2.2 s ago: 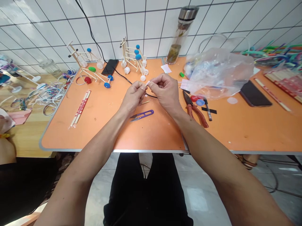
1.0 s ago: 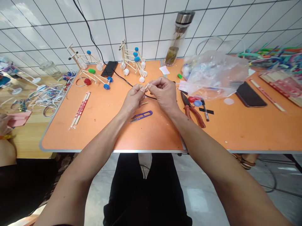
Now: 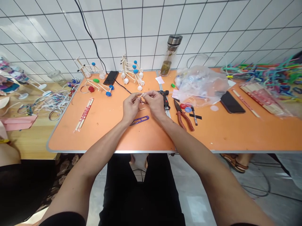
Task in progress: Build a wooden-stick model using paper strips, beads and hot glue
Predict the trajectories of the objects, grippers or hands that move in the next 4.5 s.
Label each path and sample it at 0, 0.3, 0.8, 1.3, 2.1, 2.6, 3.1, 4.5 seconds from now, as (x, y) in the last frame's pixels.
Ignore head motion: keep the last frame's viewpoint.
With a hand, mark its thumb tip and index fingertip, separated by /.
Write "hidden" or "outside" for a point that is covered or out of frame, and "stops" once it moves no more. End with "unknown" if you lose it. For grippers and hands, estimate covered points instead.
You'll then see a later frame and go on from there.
short wooden stick wrapped in pink paper: (141, 96) (141, 96) (138, 97) (140, 99) (140, 100) (140, 100) (140, 100) (134, 96)
left hand: (142, 97)/(142, 96) (140, 97)/(142, 97) (139, 97)/(139, 96) (141, 100)/(141, 99) (141, 100)/(141, 101) (141, 100)/(141, 101) (142, 99)/(140, 101) (135, 97)/(135, 97)
right hand: (142, 94)/(145, 97) (140, 95)/(144, 97) (140, 97)/(142, 96) (140, 98)/(141, 99) (140, 99)/(143, 100) (138, 99)/(143, 100) (137, 99)/(143, 100) (162, 101)/(166, 93)

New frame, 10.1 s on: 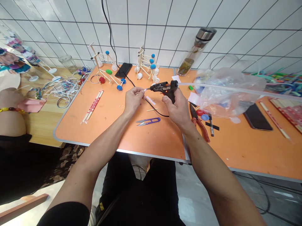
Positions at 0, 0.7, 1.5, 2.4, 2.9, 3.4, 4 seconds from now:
short wooden stick wrapped in pink paper: (144, 90) (144, 91) (144, 91) (145, 90) (144, 89) (145, 89) (153, 94)
black hot glue gun: (167, 88) (166, 88) (164, 88) (176, 85) (176, 94) (172, 96) (165, 95)
left hand: (143, 91)/(145, 92) (143, 91)/(145, 92) (143, 91)/(145, 92) (143, 91)/(144, 91) (142, 91)/(144, 91) (143, 90)/(145, 91) (152, 95)/(152, 96)
right hand: (161, 96)/(163, 92) (161, 96)/(163, 93) (160, 96)/(163, 91) (169, 91)/(172, 88) (171, 97)/(172, 98) (168, 99)/(170, 101) (163, 99)/(162, 96)

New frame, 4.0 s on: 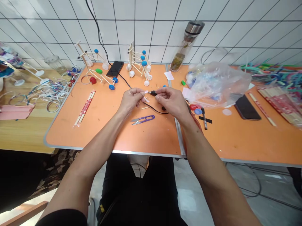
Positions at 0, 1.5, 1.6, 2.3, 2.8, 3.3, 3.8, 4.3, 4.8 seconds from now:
short wooden stick wrapped in pink paper: (146, 92) (149, 100) stops
left hand: (145, 93)/(145, 94) (153, 100)/(148, 102) (152, 100)/(148, 102) (151, 101)/(148, 102) (150, 102)/(148, 102) (151, 99)/(148, 101) stops
right hand: (155, 97)/(155, 93) (147, 104)/(149, 100) (147, 104)/(149, 100) (148, 104)/(150, 101) (148, 103)/(150, 101) (149, 101)/(151, 100) stops

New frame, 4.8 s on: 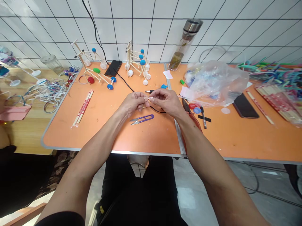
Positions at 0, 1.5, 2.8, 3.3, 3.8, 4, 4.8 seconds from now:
short wooden stick wrapped in pink paper: (149, 99) (139, 90) (139, 91) (139, 90) (145, 91) stops
left hand: (151, 98)/(147, 100) (137, 92)/(138, 93) (137, 91)/(137, 93) (137, 91)/(138, 92) (142, 92)/(143, 93) stops
right hand: (148, 100)/(150, 98) (164, 98)/(157, 97) (158, 79)/(162, 82) (155, 79)/(160, 85) (151, 75)/(149, 92) (147, 77)/(147, 93) (144, 83)/(147, 93)

